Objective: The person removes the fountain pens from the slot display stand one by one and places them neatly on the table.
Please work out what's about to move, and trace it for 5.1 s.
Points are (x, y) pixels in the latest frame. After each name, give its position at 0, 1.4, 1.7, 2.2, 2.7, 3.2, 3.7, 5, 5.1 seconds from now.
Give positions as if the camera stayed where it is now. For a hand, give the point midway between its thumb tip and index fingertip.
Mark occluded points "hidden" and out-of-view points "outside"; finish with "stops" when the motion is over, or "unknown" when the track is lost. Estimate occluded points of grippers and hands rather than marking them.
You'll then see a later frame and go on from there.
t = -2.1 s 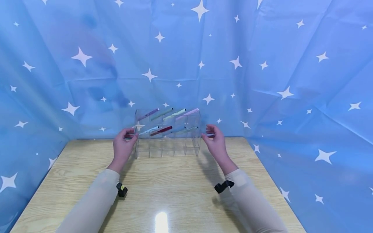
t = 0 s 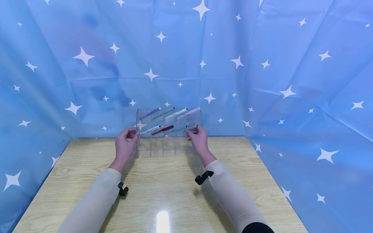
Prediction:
teal green fountain pen: (188, 129) (201, 128) (195, 132) (187, 140) (175, 150) (163, 162) (155, 168) (142, 170) (142, 170)
right hand: (191, 129) (205, 123) (200, 128) (192, 135) (179, 146) (167, 158) (158, 164) (145, 164) (145, 164)

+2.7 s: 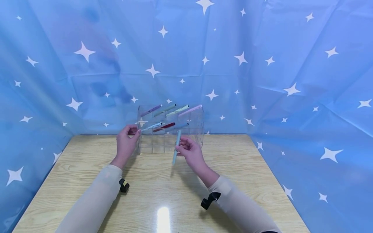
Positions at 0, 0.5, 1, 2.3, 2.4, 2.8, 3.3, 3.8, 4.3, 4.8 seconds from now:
teal green fountain pen: (177, 148) (165, 160) (156, 165) (143, 167) stops
right hand: (180, 143) (168, 155) (159, 161) (146, 161) (146, 161) (145, 163) (147, 162) (147, 162) (151, 159) (166, 149)

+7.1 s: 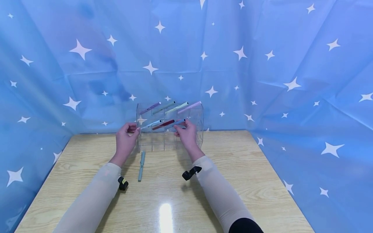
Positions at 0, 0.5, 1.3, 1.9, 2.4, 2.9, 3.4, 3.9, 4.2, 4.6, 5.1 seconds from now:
blue fountain pen: (177, 124) (178, 121) (188, 118) (186, 124) (181, 131) (175, 137) (167, 144) (160, 150) (157, 154) (153, 158) (150, 162)
right hand: (179, 124) (182, 121) (192, 118) (189, 123) (185, 127) (178, 135) (169, 141) (163, 148) (160, 150) (156, 154) (153, 158)

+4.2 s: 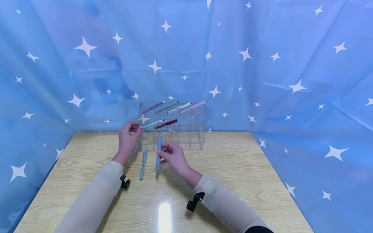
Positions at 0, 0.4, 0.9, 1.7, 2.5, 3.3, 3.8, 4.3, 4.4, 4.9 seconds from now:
blue fountain pen: (159, 153) (155, 157) (152, 160) (149, 162) (149, 163) stops
right hand: (162, 150) (158, 153) (155, 157) (152, 159) (152, 159) (152, 159) (151, 160) (154, 156) (155, 153) (171, 137)

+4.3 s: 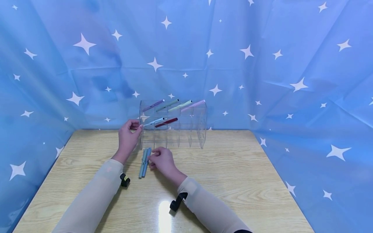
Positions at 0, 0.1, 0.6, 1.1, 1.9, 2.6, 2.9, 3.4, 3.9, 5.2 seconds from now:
dark red fountain pen: (167, 122) (167, 122) (167, 122) (167, 122) (167, 122) (166, 122) (166, 122) (168, 120) (174, 117) (181, 124)
right hand: (154, 154) (155, 152) (171, 136) (180, 125) (175, 121) (170, 122) (169, 122) (171, 120) (177, 117) (183, 122)

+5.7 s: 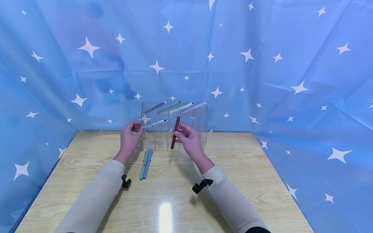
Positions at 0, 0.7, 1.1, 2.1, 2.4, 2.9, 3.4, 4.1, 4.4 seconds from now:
dark red fountain pen: (175, 133) (169, 142) (165, 148) (157, 159) (154, 161) (153, 163) stops
right hand: (180, 129) (173, 138) (170, 144) (161, 155) (158, 158) stops

